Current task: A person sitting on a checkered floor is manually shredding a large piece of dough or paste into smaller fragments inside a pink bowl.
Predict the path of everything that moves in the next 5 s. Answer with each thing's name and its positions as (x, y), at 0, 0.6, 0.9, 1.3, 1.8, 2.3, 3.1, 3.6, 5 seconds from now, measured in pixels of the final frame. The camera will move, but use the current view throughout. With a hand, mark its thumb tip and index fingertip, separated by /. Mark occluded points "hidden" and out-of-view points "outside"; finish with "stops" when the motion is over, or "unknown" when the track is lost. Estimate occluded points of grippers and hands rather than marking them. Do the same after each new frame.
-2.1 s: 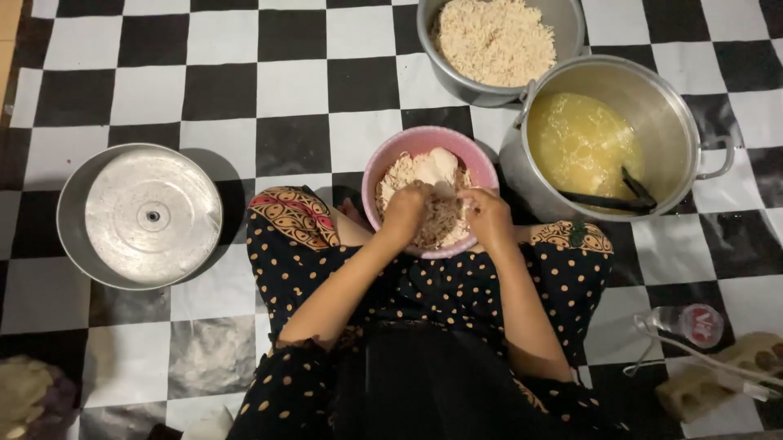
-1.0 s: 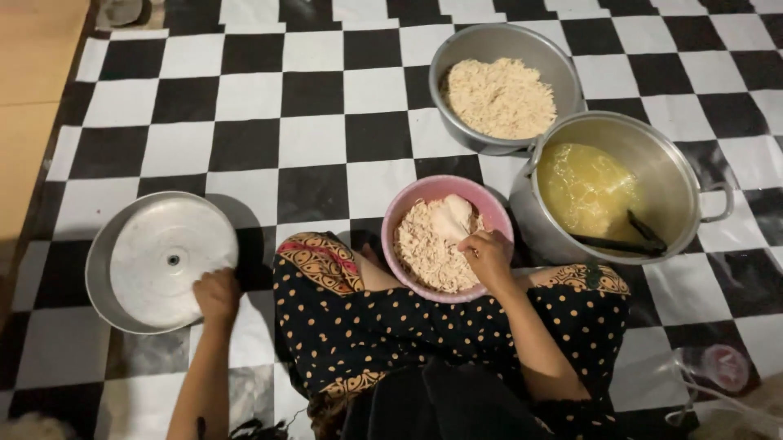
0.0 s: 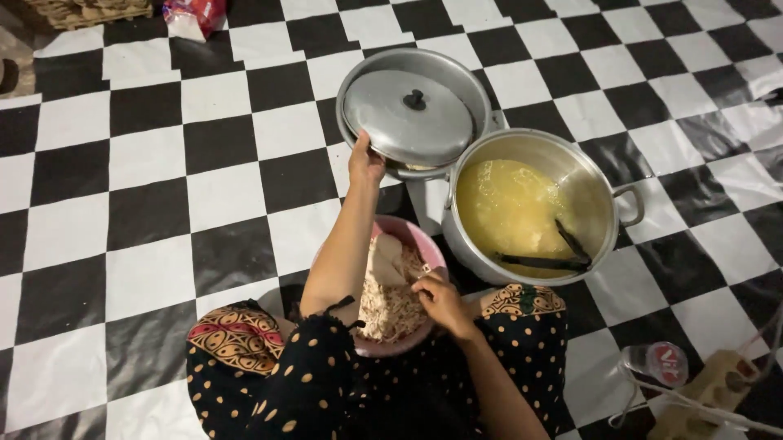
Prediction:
metal pot lid with black knob: (409, 116) (412, 138) stops
left hand: (360, 130)/(363, 132) (370, 157)/(357, 147) (357, 280)/(357, 280) (353, 318)/(349, 315) (386, 323)/(382, 307) (389, 329)/(385, 317) (381, 331)/(379, 323) (382, 333)/(381, 325) (381, 329)/(380, 313)
right hand: (419, 295)/(413, 292) (416, 296)/(412, 294) (448, 279)/(445, 270) (414, 281)/(415, 280) (394, 317)/(387, 302) (398, 317)/(395, 305) (391, 331)/(389, 319) (394, 329)/(390, 318) (385, 323)/(382, 306)

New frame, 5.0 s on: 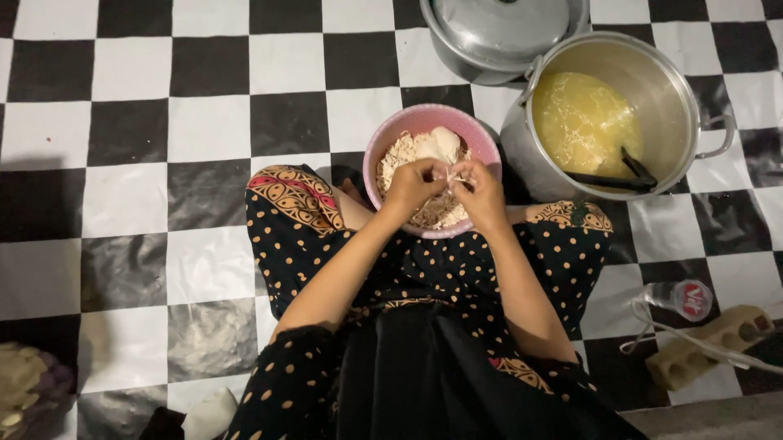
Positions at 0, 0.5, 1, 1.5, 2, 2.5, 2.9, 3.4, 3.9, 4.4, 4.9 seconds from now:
left hand: (446, 187)/(447, 173) (453, 173)/(470, 113) (448, 192)/(454, 190) (463, 201)/(459, 195) (448, 202)/(445, 203) (448, 206)/(442, 203) (448, 206)/(442, 198) (441, 204)/(441, 198) (447, 195)/(445, 191) (444, 199)/(444, 191) (436, 213)/(434, 206)
right hand: (449, 185)/(449, 169) (459, 185)/(460, 167) (489, 176)/(488, 170) (485, 184)/(479, 174) (457, 209)/(453, 194) (455, 200)/(451, 192) (453, 200)/(452, 191) (483, 170)/(482, 173) (451, 197)/(447, 177) (469, 191)/(464, 176) (463, 194)/(452, 187)

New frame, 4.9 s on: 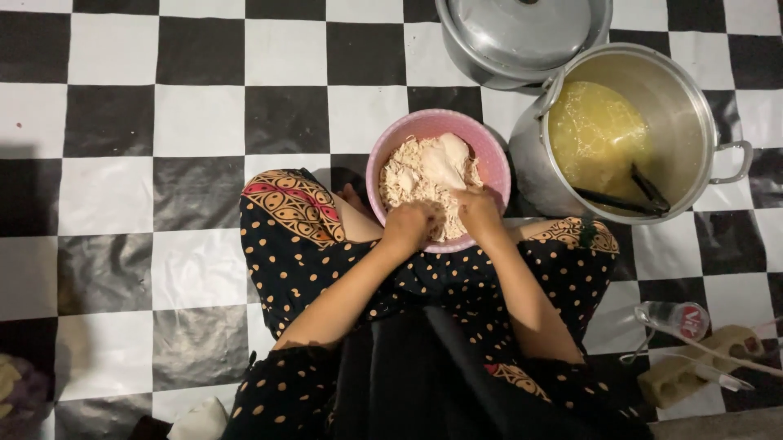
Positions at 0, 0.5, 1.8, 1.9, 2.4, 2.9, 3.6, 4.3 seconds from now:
large pale chunk of dough-like food: (445, 160) (420, 139) stops
left hand: (434, 226)/(432, 218) (426, 226)/(427, 228) (437, 227)/(435, 219) (433, 225)/(432, 216) (446, 220)/(445, 210) (429, 208)/(434, 202) (404, 174)/(404, 172) (425, 184)/(423, 176)
right hand: (462, 205)/(451, 197) (418, 161)/(410, 158) (477, 192)/(461, 192) (447, 225)/(445, 209) (485, 191)/(483, 185) (472, 192)/(469, 192) (419, 174)/(411, 173) (437, 188)/(434, 180)

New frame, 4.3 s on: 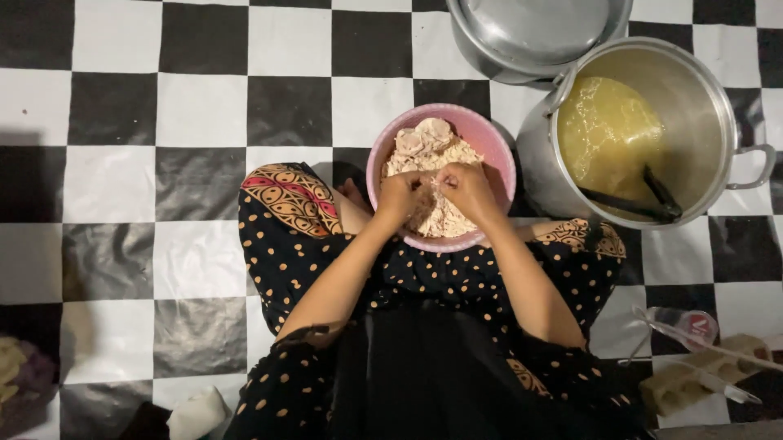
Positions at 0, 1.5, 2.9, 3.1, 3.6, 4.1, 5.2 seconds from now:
left hand: (428, 189)/(427, 181) (416, 180)/(418, 167) (450, 209)/(446, 191) (445, 210)/(446, 188) (443, 203)/(445, 185) (444, 207)/(444, 191) (439, 200)/(441, 181)
right hand: (441, 192)/(438, 184) (466, 203)/(463, 194) (454, 208)/(455, 189) (467, 200)/(463, 188) (462, 201)/(462, 193) (452, 204)/(456, 191) (453, 198)/(454, 189)

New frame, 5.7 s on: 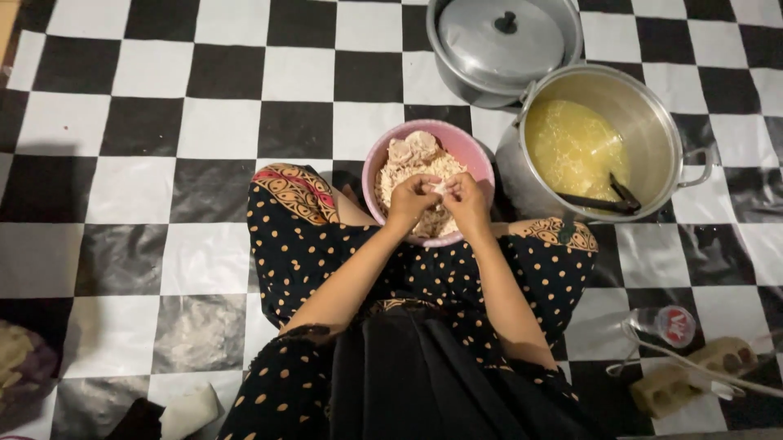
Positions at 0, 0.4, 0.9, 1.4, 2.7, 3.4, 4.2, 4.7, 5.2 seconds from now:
left hand: (437, 199)/(436, 181) (438, 198)/(434, 177) (435, 198)/(433, 173) (436, 200)/(435, 174) (438, 209)/(438, 203) (433, 193)/(437, 184) (416, 189)/(417, 178) (437, 193)/(433, 187) (421, 212)/(418, 209)
right hand: (447, 197)/(448, 186) (445, 194)/(448, 185) (455, 196)/(450, 190) (443, 197)/(448, 186) (448, 207)/(444, 195) (494, 186)/(496, 173) (461, 191)/(456, 174) (448, 197)/(447, 186) (449, 211)/(444, 200)

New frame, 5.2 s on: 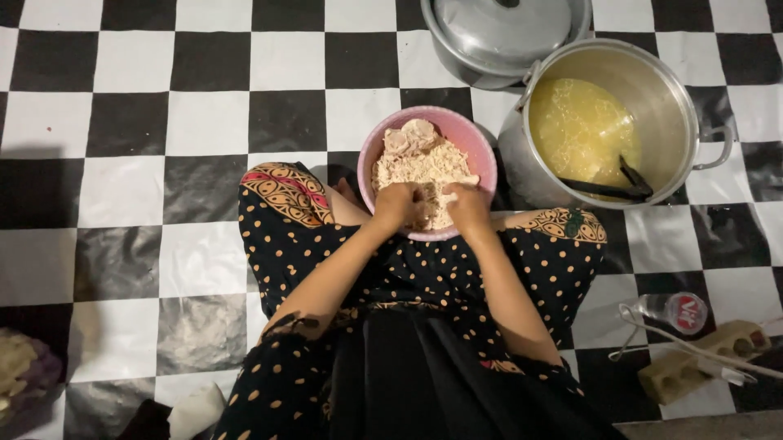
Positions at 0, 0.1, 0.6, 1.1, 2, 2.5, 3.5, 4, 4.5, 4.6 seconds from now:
small pale piece of dough-like food: hidden hidden hidden (463, 173) (440, 177) stops
left hand: (419, 209)/(416, 205) (419, 208)/(419, 198) (458, 178)/(456, 170) (458, 181)/(457, 171) (441, 187)/(437, 182) (434, 191)/(434, 185) (436, 189)/(433, 182) stops
right hand: (450, 205)/(444, 193) (441, 211)/(438, 198) (432, 217)/(434, 211) (466, 183)/(482, 164) (452, 187)/(457, 169) (444, 192)/(444, 180) (456, 184)/(453, 176) (445, 188)/(447, 176) (452, 181)/(450, 172) (452, 184)/(449, 180)

